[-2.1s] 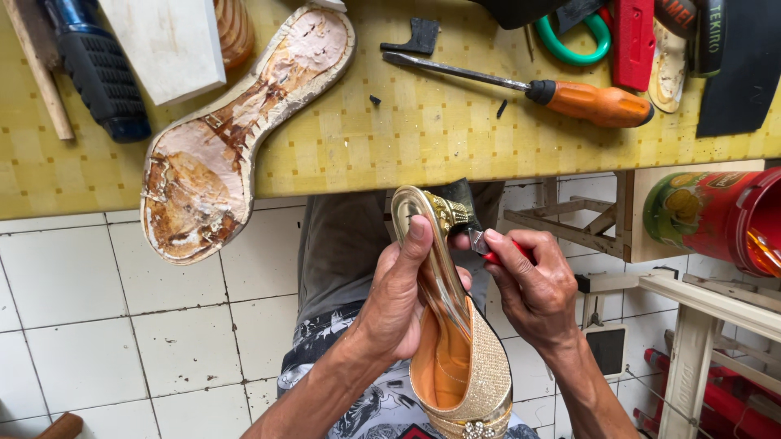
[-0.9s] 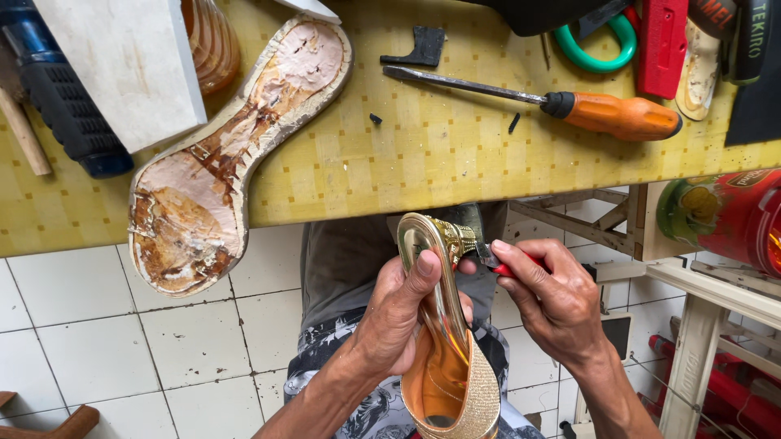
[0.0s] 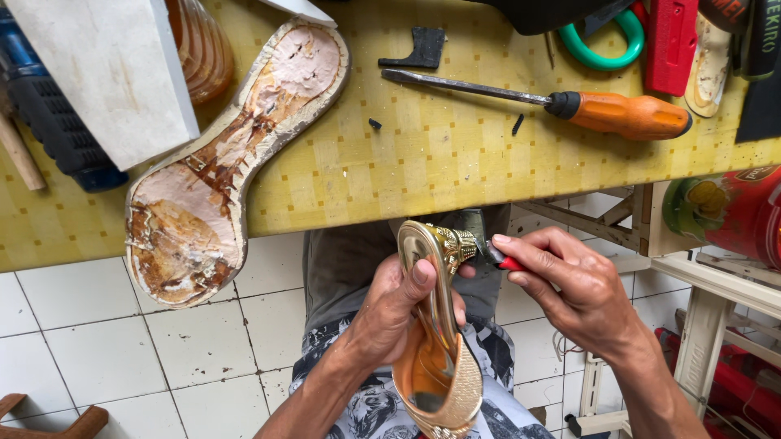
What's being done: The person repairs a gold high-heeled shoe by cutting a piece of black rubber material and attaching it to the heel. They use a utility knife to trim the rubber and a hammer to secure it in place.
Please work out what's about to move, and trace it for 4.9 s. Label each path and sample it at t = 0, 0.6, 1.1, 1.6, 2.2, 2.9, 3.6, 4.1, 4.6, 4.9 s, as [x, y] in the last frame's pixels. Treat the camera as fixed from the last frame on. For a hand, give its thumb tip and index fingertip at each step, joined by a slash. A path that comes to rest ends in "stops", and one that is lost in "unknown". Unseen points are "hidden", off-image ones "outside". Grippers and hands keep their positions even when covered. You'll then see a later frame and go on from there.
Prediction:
gold high-heeled shoe: [438, 335] [420, 247] [420, 247] [420, 248] [420, 247] [417, 248] [414, 245] [419, 243] [415, 242] [408, 243]
red utility knife: [509, 262] [500, 257] [503, 254] [505, 250] [503, 244] [495, 248] [488, 237] stops
black rubber heel piece: [473, 226] [467, 219] [468, 219] [470, 218] [476, 216] [468, 216] [465, 216] [466, 217] [460, 216] [465, 206]
left hand: [428, 266]/[468, 275] [456, 261]/[391, 224] [461, 258]/[395, 225] [461, 258]/[396, 226] [461, 255]/[394, 225] [449, 238]/[383, 225] [432, 234]/[381, 223] [403, 226]/[385, 225] [411, 227]/[384, 220] [434, 242]/[376, 219]
right hand: [513, 275]/[498, 237] [490, 272]/[490, 242] [493, 268]/[492, 237] [500, 264]/[492, 231] [509, 259]/[493, 223] [496, 263]/[492, 226] [495, 254]/[486, 216] [493, 250]/[480, 206] [487, 249]/[478, 206] [490, 253]/[483, 214]

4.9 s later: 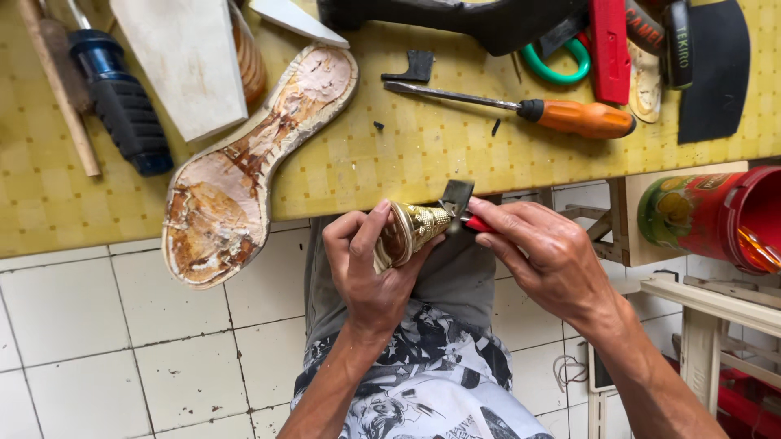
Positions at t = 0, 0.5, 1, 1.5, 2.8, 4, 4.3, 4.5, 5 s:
gold high-heeled shoe: [409, 230] [407, 233] [396, 240] [437, 305] [434, 235] [439, 233] [439, 234] [434, 236] [419, 230]
red utility knife: [477, 223] [470, 214] [512, 259] [499, 298] [505, 242] [517, 234] [518, 232] [511, 228] [498, 219]
left hand: [431, 232]/[382, 206] [420, 234]/[377, 211] [422, 254]/[355, 208] [457, 310]/[422, 299] [392, 221]/[453, 218] [401, 216]/[455, 216] [404, 216]/[450, 217] [398, 215]/[446, 219] [387, 197]/[428, 211]
right hand: [480, 237]/[472, 201] [479, 229]/[464, 196] [520, 271]/[506, 237] [486, 310]/[466, 265] [467, 246]/[467, 209] [522, 248]/[502, 227] [518, 243]/[498, 222] [512, 241]/[492, 218] [498, 229]/[478, 211]

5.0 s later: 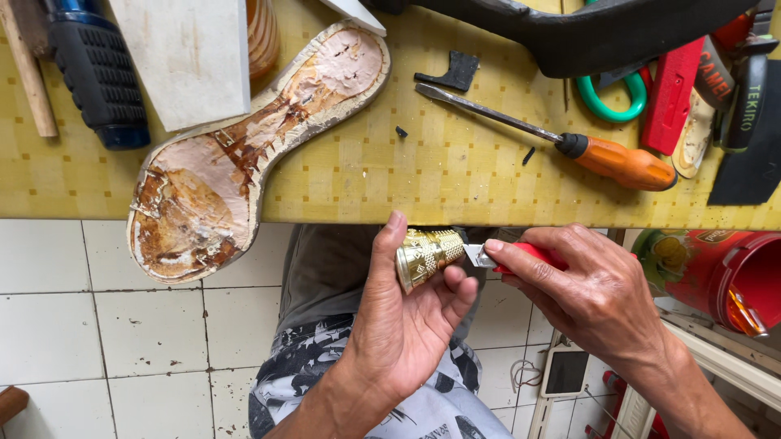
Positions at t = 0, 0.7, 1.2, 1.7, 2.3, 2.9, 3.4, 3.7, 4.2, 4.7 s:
gold high-heeled shoe: [425, 255] [429, 255] [430, 258] [434, 262] [431, 262] [418, 302] [438, 348] [441, 354] [436, 371] [436, 379]
red utility knife: [512, 259] [512, 251] [510, 248] [511, 249] [507, 250] [517, 332] outside outside outside outside
left hand: [397, 213]/[438, 234] [406, 216]/[443, 239] [406, 220]/[446, 228] [410, 224]/[445, 235] [406, 226]/[435, 245] [435, 333]/[453, 332] [451, 438]/[455, 392] outside/[455, 405] outside/[451, 412] outside/[447, 415]
right hand: [509, 268]/[492, 246] [512, 262]/[490, 237] [519, 261]/[490, 235] [530, 269]/[490, 232] [528, 268]/[484, 227] [516, 356]/[497, 323] outside outside outside outside

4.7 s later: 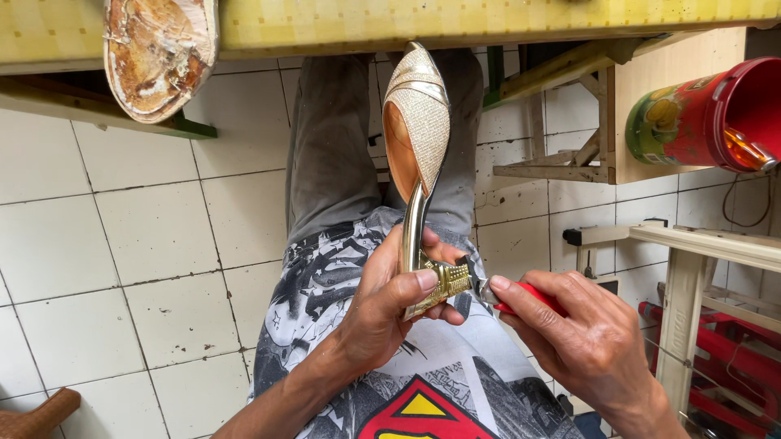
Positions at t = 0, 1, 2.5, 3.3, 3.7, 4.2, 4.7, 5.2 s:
gold high-heeled shoe: [416, 195] [422, 189] [420, 186] [418, 188] [465, 182] outside outside outside
red utility knife: [520, 296] [525, 294] [512, 295] [499, 278] [527, 256] [475, 109] [482, 106] [453, 105]
left hand: [430, 278]/[438, 243] [438, 281]/[440, 252] [436, 283]/[439, 249] [435, 285]/[439, 249] [462, 319]/[465, 253] [468, 40]/outside [426, 21]/outside [437, 20]/outside
right hand: [503, 311]/[498, 285] [509, 305]/[502, 276] [502, 309]/[493, 277] [495, 287]/[483, 255] [537, 271]/[500, 223] [443, 92]/[448, 74] [479, 118]/[467, 90] [453, 124]/[443, 83]

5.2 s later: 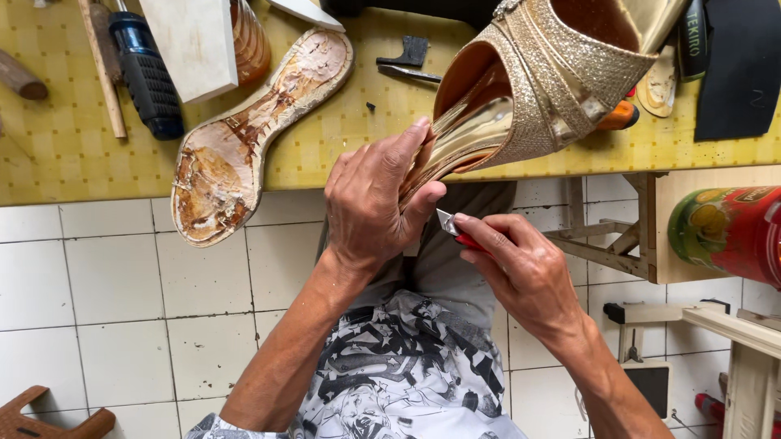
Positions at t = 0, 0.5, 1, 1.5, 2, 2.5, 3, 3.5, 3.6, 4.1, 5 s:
gold high-heeled shoe: [512, 104] [517, 104] [515, 105] [515, 107] [517, 109] [524, 119] [527, 127] [527, 128] [525, 129] [518, 126] [501, 110]
red utility knife: [466, 237] [462, 225] [461, 224] [461, 224] [462, 224] [466, 220] [470, 212] [470, 210] [470, 210] [467, 205] [456, 198]
left hand: [445, 194]/[424, 122] [446, 196]/[428, 121] [446, 196]/[425, 121] [443, 195]/[424, 120] [445, 196]/[426, 121] [443, 198]/[426, 130] [438, 198]/[425, 132] [437, 198]/[424, 131] [437, 199]/[425, 132] [435, 197]/[424, 132] [439, 179]/[423, 121]
right hand: [466, 251]/[457, 217] [463, 236]/[449, 205] [464, 234]/[449, 204] [464, 235]/[449, 204] [464, 235]/[451, 206] [465, 226]/[453, 203] [469, 221]/[456, 200] [472, 216]/[455, 197] [471, 217]/[455, 197] [470, 215]/[454, 192] [463, 210]/[451, 181]

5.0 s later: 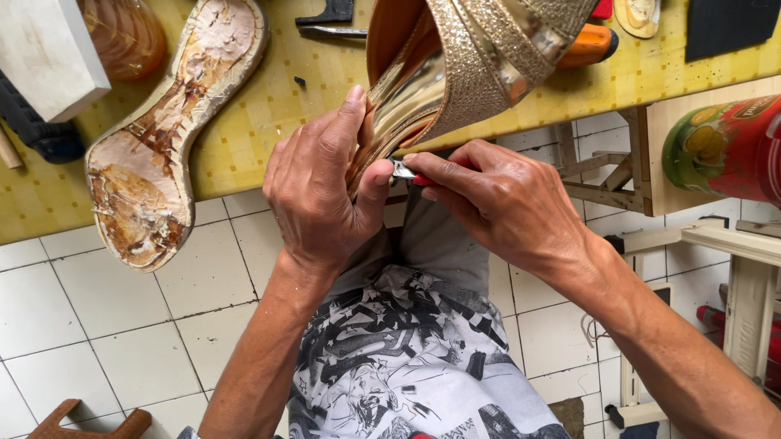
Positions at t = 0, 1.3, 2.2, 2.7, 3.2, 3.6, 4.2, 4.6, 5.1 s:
gold high-heeled shoe: [445, 71] [406, 328] [400, 292] [402, 287] [398, 287] [399, 285] [400, 285] [401, 284] [395, 277]
red utility knife: [419, 177] [428, 188] [468, 219] [421, 224] [423, 217] [425, 217] [427, 211] [427, 207] [431, 214]
left hand: [384, 168]/[358, 98] [359, 301]/[339, 223] [384, 262]/[373, 225] [383, 260]/[375, 227] [382, 261]/[375, 224] [381, 261]/[377, 228] [381, 261]/[375, 224] [382, 261]/[379, 227] [380, 261]/[374, 220]
right hand: [429, 188]/[410, 159] [388, 200]/[384, 180] [468, 237]/[465, 186] [423, 236]/[410, 207] [426, 229]/[414, 202] [425, 228]/[414, 201] [424, 222]/[414, 194] [425, 218]/[413, 189] [432, 226]/[420, 193]

